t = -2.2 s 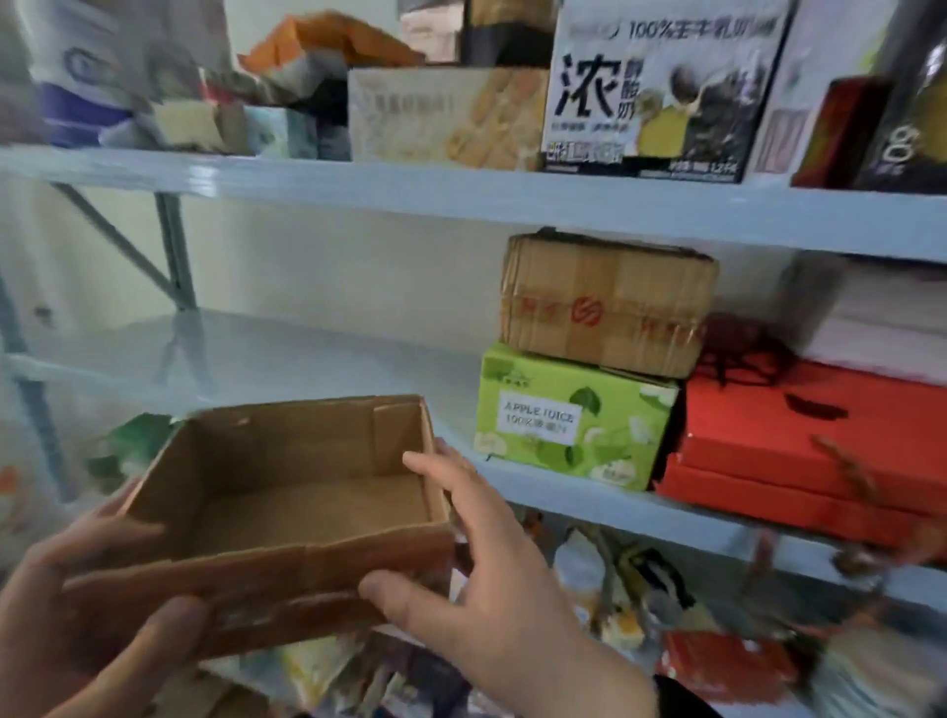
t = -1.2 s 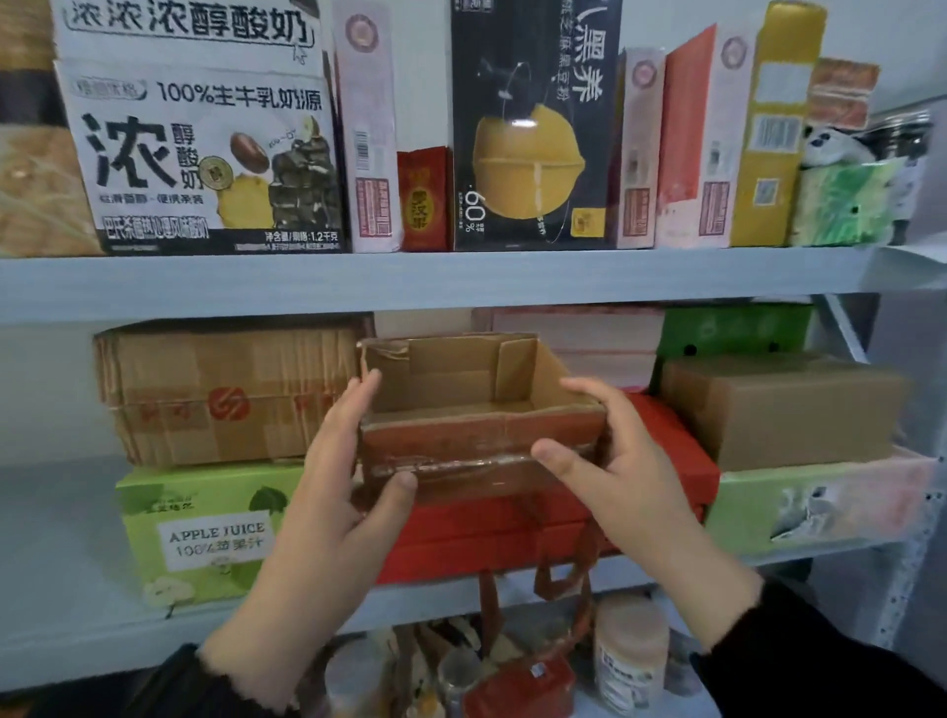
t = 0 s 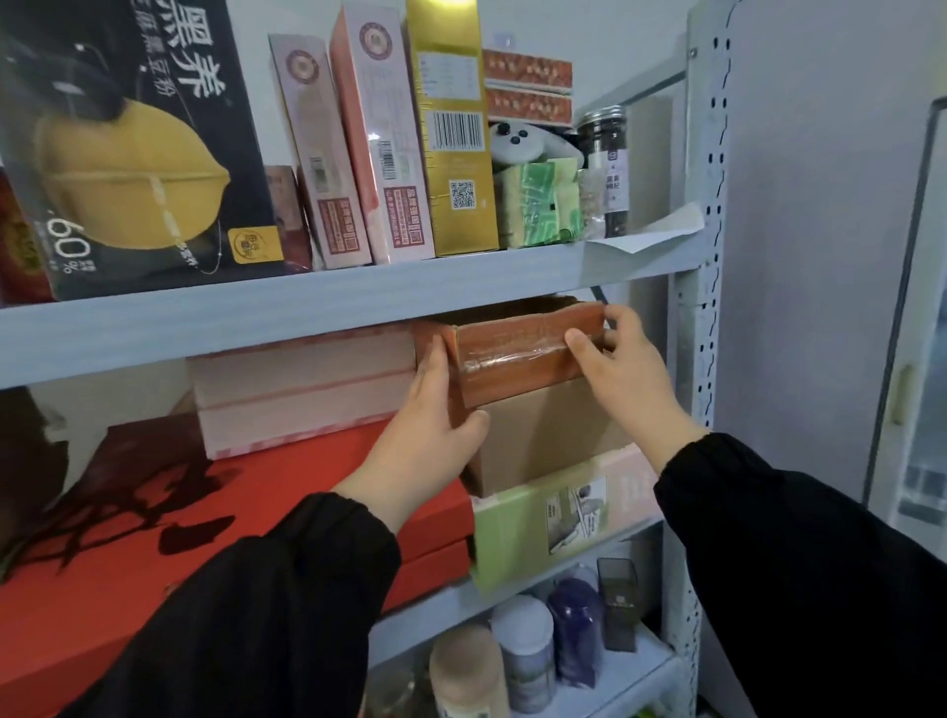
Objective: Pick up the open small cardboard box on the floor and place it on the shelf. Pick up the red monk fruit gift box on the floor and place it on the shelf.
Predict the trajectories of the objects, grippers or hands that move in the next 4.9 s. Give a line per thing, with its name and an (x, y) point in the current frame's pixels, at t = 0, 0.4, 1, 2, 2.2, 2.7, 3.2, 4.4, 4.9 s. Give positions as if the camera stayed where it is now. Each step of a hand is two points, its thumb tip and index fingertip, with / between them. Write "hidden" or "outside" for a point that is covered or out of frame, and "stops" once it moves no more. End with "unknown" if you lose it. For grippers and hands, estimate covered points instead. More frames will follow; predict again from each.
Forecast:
left hand: (483, 407)/(439, 327) (482, 471)/(445, 375) outside unknown
right hand: (573, 330)/(594, 308) (575, 421)/(619, 351) outside unknown

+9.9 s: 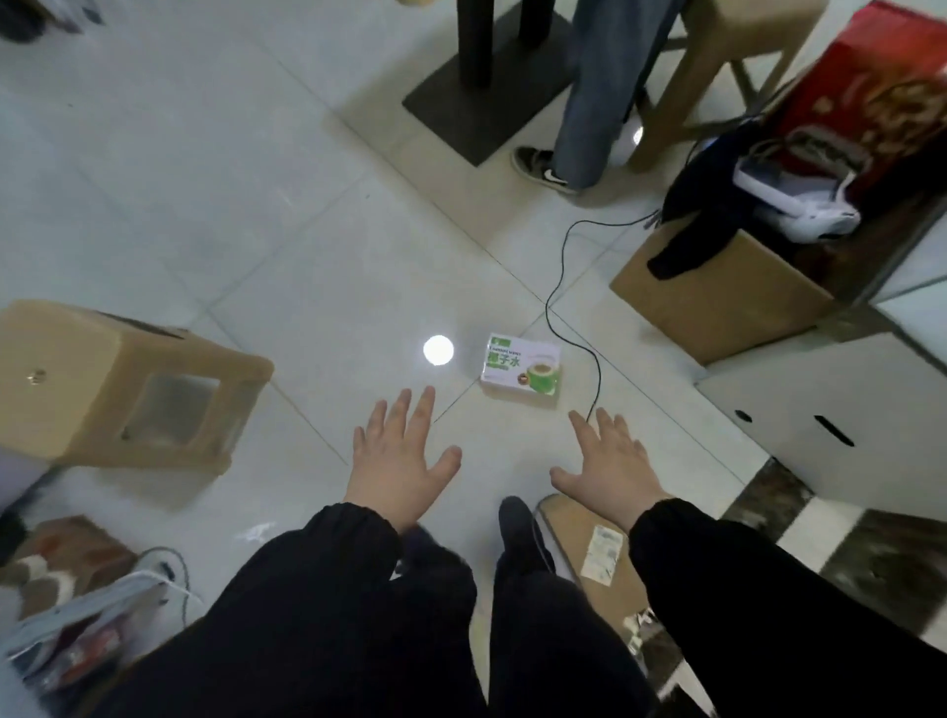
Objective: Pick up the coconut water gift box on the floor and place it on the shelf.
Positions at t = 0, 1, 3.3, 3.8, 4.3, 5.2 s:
left hand: (453, 441)/(424, 382) (490, 375)/(482, 371) unknown
right hand: (555, 466)/(578, 408) (539, 378)/(564, 387) unknown

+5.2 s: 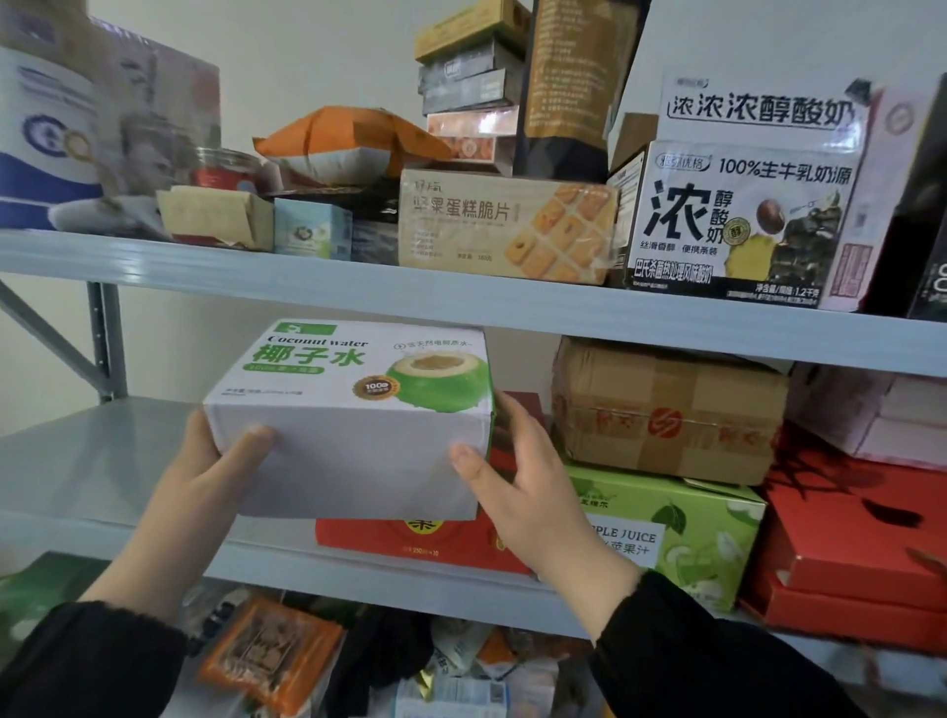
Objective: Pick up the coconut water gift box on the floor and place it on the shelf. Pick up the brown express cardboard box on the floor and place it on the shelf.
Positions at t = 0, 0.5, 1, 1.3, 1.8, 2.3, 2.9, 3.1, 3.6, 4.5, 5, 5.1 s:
white coconut water gift box: (355, 415) (428, 385) (449, 378) stops
left hand: (266, 427)/(246, 383) (369, 365)/(350, 338) (399, 389)/(350, 343) (505, 525)/(487, 450) outside unknown
right hand: (457, 442)/(479, 384) (521, 385)/(534, 339) (507, 459)/(525, 387) (539, 551)/(553, 459) outside unknown

